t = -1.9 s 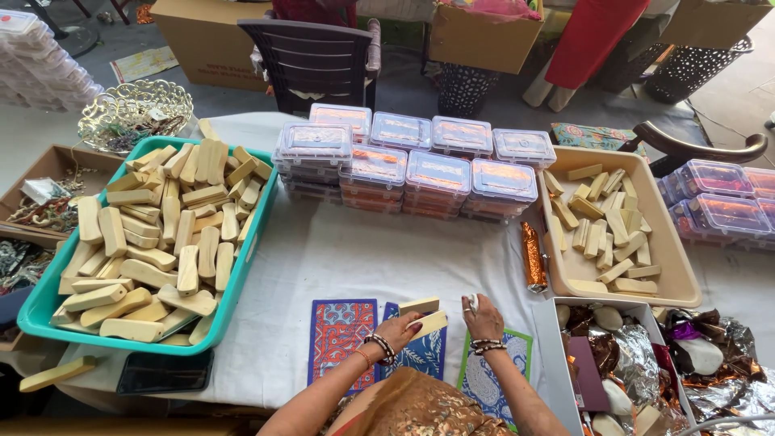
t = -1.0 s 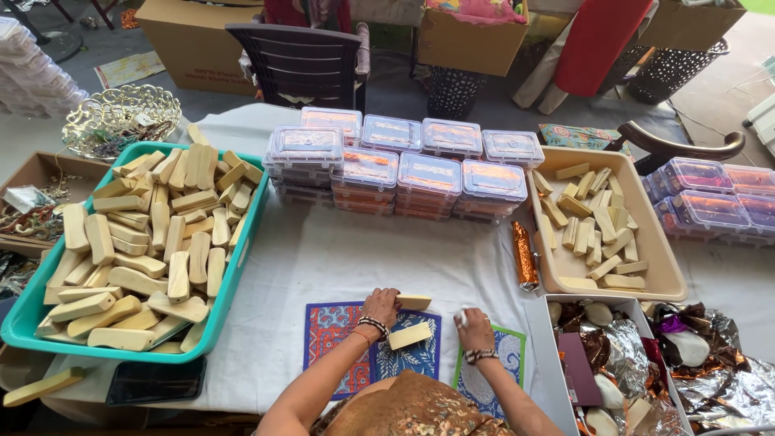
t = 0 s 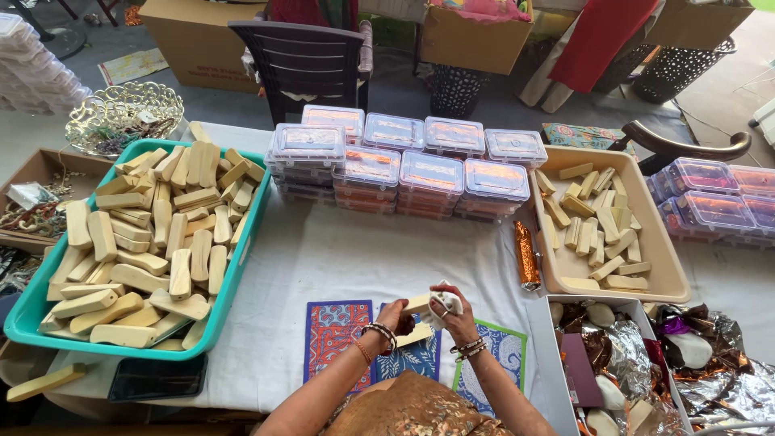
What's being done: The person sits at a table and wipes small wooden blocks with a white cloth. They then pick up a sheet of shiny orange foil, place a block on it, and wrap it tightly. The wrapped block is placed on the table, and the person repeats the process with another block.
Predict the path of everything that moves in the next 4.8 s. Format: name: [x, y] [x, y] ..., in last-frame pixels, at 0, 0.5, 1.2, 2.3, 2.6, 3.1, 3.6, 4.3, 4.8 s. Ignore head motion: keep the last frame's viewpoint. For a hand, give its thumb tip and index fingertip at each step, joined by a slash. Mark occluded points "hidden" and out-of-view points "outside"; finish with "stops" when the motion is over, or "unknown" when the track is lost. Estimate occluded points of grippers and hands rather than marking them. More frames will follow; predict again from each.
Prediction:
pale wooden block: [419, 302] [428, 302] [418, 287] [420, 291] [423, 307] [416, 300] [424, 315] [411, 296] [403, 284]
white wiping cloth: [446, 304] [464, 289] [440, 295] [440, 287] [433, 294] [435, 302] [433, 309] [431, 322] [656, 288]
left hand: [405, 298]/[413, 303] [420, 302]/[425, 306] [418, 300]/[418, 290] [411, 296]/[408, 292] [420, 306]/[422, 313] [419, 314]/[418, 292] [426, 323]/[423, 307] [425, 319]/[433, 323] [398, 288]/[404, 287]
right hand: [436, 298]/[435, 288] [458, 281]/[461, 277] [448, 282]/[435, 282] [428, 281]/[437, 279] [424, 288]/[426, 287] [426, 296]/[419, 294] [419, 319]/[423, 312] [417, 317]/[424, 309] [679, 296]/[668, 281]

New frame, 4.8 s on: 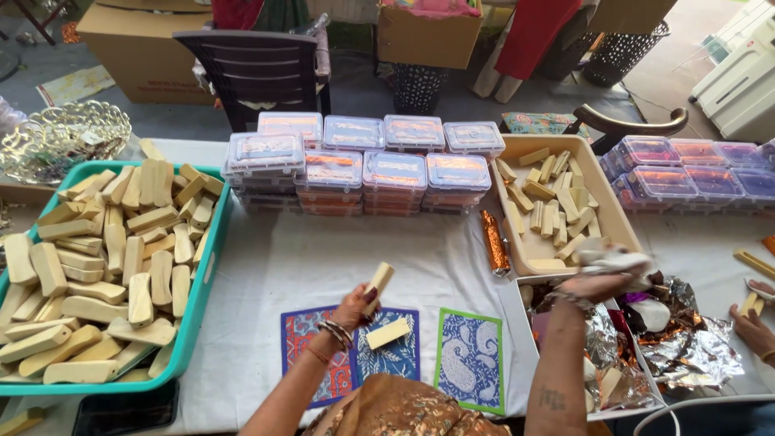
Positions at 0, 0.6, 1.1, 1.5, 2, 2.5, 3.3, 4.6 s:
pale wooden block: [378, 285] [396, 290] [410, 294] [405, 301] [399, 310] [408, 320] [373, 316] [369, 311]
pale wooden block: [387, 333] [387, 333] [387, 333] [387, 333] [387, 333] [387, 328] [387, 321] [382, 312]
white wiping cloth: [615, 262] [415, 296] [423, 303] [404, 316] [422, 287] [436, 300] [438, 324] [430, 325]
left hand: [373, 289]/[379, 288] [412, 303]/[419, 309] [407, 312]/[400, 290] [395, 330]/[399, 290] [398, 318]/[388, 310] [403, 327]/[399, 323] [379, 330]/[359, 308] [382, 322]/[360, 300]
right hand: [636, 267]/[625, 254] [403, 292]/[407, 289] [412, 294]/[404, 296] [392, 332]/[395, 324] [407, 290]/[415, 286] [424, 296]/[433, 305] [438, 331]/[438, 307] [431, 331]/[429, 312]

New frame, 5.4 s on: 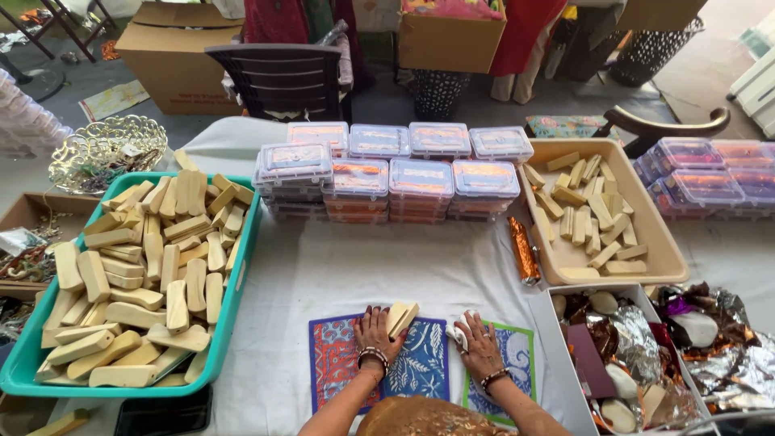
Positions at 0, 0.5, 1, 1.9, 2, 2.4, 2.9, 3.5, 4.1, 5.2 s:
pale wooden block: [395, 317] [400, 319] [411, 322] [411, 323] [412, 322] [414, 323] [414, 329] [414, 308] [395, 322] [394, 326]
pale wooden block: [404, 321] [409, 323] [419, 332] [417, 332] [418, 331] [419, 334] [414, 341] [409, 319] [388, 336] [387, 340]
white wiping cloth: [459, 337] [457, 333] [461, 318] [490, 313] [485, 316] [497, 315] [497, 315] [497, 315] [494, 312] [548, 281]
left hand: [405, 330]/[383, 308] [408, 335]/[391, 308] [413, 341]/[406, 311] [416, 342]/[402, 312] [416, 341]/[402, 312] [415, 342]/[405, 312] [413, 347]/[407, 314] [425, 319]/[412, 305] [399, 321]/[396, 320] [401, 325]/[396, 324]
right hand: [457, 343]/[456, 322] [456, 342]/[456, 321] [459, 325]/[459, 309] [488, 314]/[488, 299] [490, 322]/[491, 304] [435, 326]/[441, 295] [419, 352]/[420, 315] [418, 334]/[427, 307] [490, 319]/[484, 303] [535, 293]/[546, 284]

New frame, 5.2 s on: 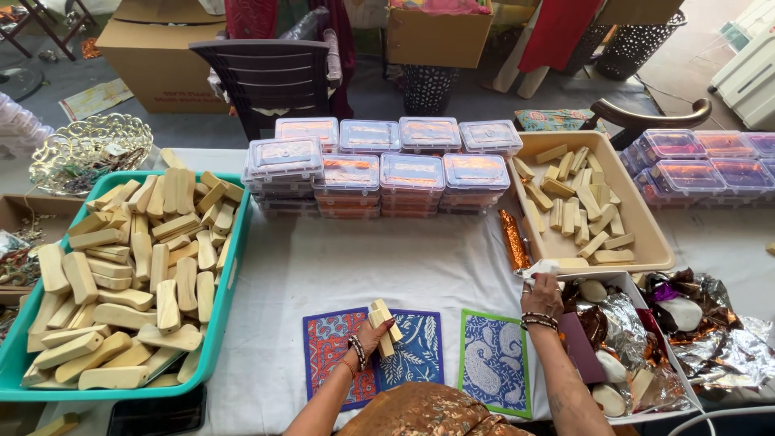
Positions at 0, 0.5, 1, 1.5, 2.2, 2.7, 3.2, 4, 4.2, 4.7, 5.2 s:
pale wooden block: [387, 320] [389, 318] [388, 319] [388, 319] [398, 315] [415, 298] [421, 285] [423, 260] [423, 266] [413, 323] [418, 316]
pale wooden block: [380, 334] [382, 333] [381, 334] [382, 334] [391, 329] [401, 316] [403, 289] [411, 262] [411, 267] [413, 332] [418, 325]
white wiping cloth: [539, 270] [517, 287] [518, 279] [535, 268] [528, 269] stops
left hand: [394, 319]/[389, 318] [395, 319]/[390, 320] [394, 320]/[389, 320] [394, 320]/[390, 320] [403, 314]/[398, 312] [400, 289]/[405, 292] [388, 264]/[406, 260] [434, 268]/[421, 241] [431, 275]/[419, 250] [415, 345]/[412, 288] [409, 332]/[411, 305]
right hand: [526, 283]/[537, 274] [505, 301]/[503, 296] [510, 287]/[508, 286] [522, 278]/[522, 274] [457, 289]/[463, 280] [425, 300]/[420, 296] [433, 282]/[426, 281] [430, 274]/[422, 273] [428, 281]/[424, 275] [424, 335]/[412, 307] [421, 330]/[422, 303]

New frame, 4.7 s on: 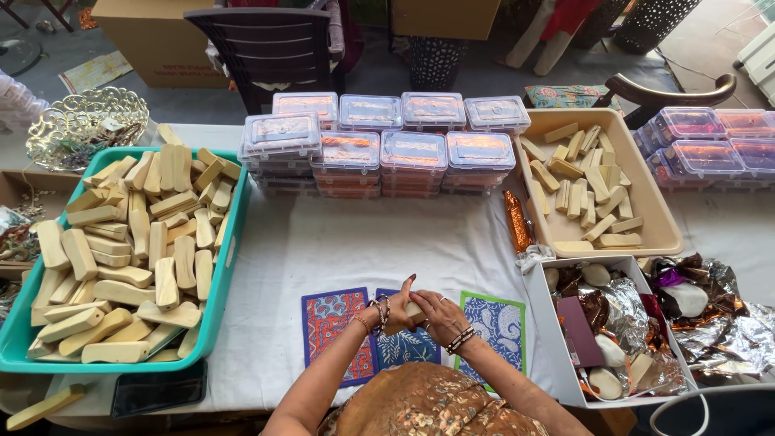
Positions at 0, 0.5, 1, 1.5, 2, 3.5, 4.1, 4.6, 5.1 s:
pale wooden block: [415, 316] [420, 309] [418, 307] stops
orange and silver foil sheet: [626, 312] [626, 312] [626, 312] [626, 312] [626, 312] [626, 312] [638, 298] [631, 295] [629, 292]
left hand: [417, 329]/[415, 272] [411, 315]/[414, 289] [405, 314]/[412, 287] [405, 314]/[411, 287] [407, 315]/[410, 288] stops
right hand: [426, 320]/[414, 292] [424, 314]/[425, 288] [425, 312]/[426, 285] [431, 305]/[434, 279] [571, 271]/[582, 274] [604, 287]/[612, 281] [612, 289]/[625, 289] [620, 297]/[636, 295] [621, 299]/[634, 296]

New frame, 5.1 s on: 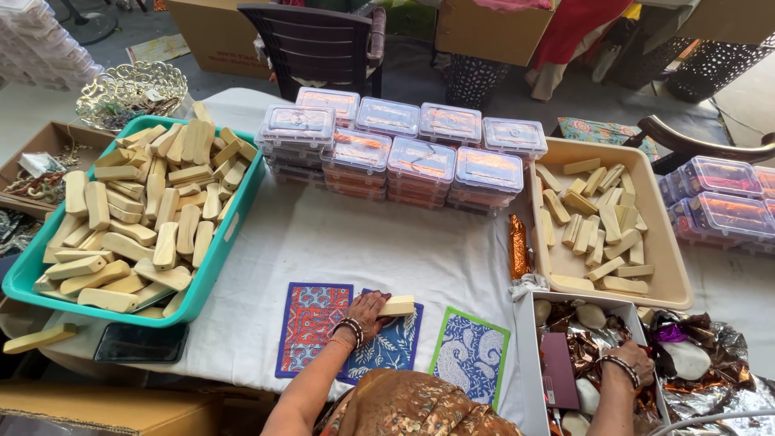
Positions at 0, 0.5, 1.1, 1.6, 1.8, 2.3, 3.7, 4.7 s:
orange and silver foil sheet: [616, 343] [614, 344] [611, 345] [617, 347] [617, 345] [613, 344] [644, 269] [447, 264]
right hand: [610, 349]/[625, 350] [612, 338]/[622, 340] [617, 339]/[626, 337] [639, 344]/[645, 346] [639, 340]/[645, 343] [633, 335]/[634, 332] [647, 280]/[665, 275] [428, 300]/[424, 291]

